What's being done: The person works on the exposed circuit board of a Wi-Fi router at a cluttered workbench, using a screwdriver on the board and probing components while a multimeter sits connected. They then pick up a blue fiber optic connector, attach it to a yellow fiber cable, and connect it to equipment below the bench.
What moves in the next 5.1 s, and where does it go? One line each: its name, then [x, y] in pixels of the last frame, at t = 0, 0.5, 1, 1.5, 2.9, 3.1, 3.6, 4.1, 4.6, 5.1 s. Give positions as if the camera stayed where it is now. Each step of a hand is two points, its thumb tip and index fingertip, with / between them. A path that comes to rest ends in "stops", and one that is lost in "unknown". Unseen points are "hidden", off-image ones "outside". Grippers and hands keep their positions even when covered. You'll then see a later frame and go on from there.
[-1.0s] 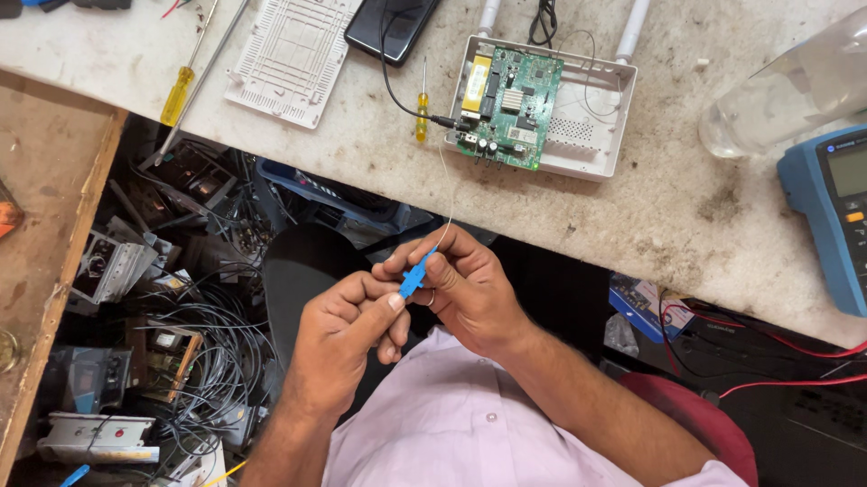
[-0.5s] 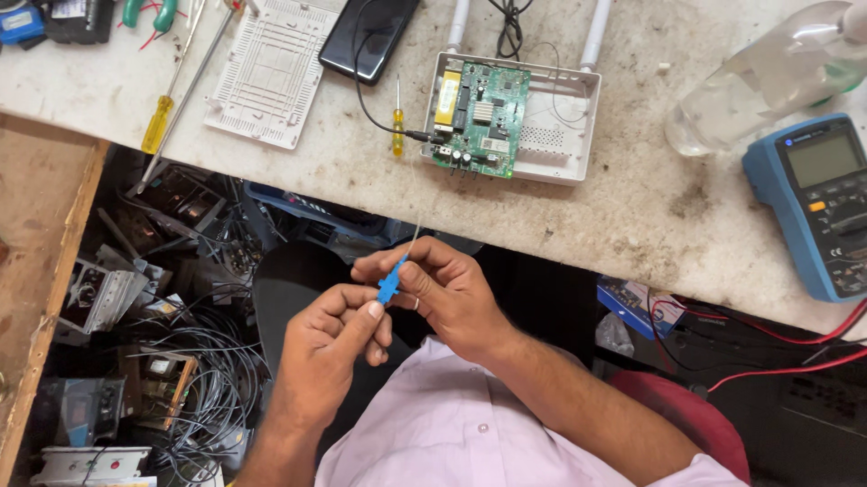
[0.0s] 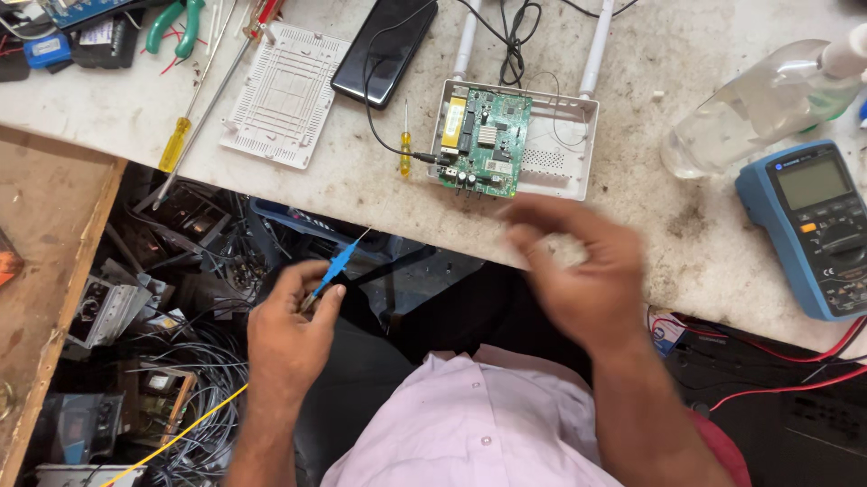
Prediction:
blue fiber connector with yellow cable: [337, 264] [367, 279] stops
left hand: [338, 288]/[323, 267] [373, 282]/[355, 261] [433, 332]/[433, 323] [428, 309]/[432, 293] [419, 299]/[424, 294] [410, 287]/[411, 291] [424, 306]/[416, 272] [414, 295]/[422, 284] [426, 305]/[424, 295] [426, 308]/[425, 297]
right hand: [510, 232]/[512, 209] [569, 173]/[583, 147] [562, 169]/[573, 150] [555, 176]/[568, 157] [544, 183]/[557, 159] [546, 183]/[560, 158] [545, 183]/[558, 158] [544, 182]/[558, 159] [551, 181]/[568, 159] unknown

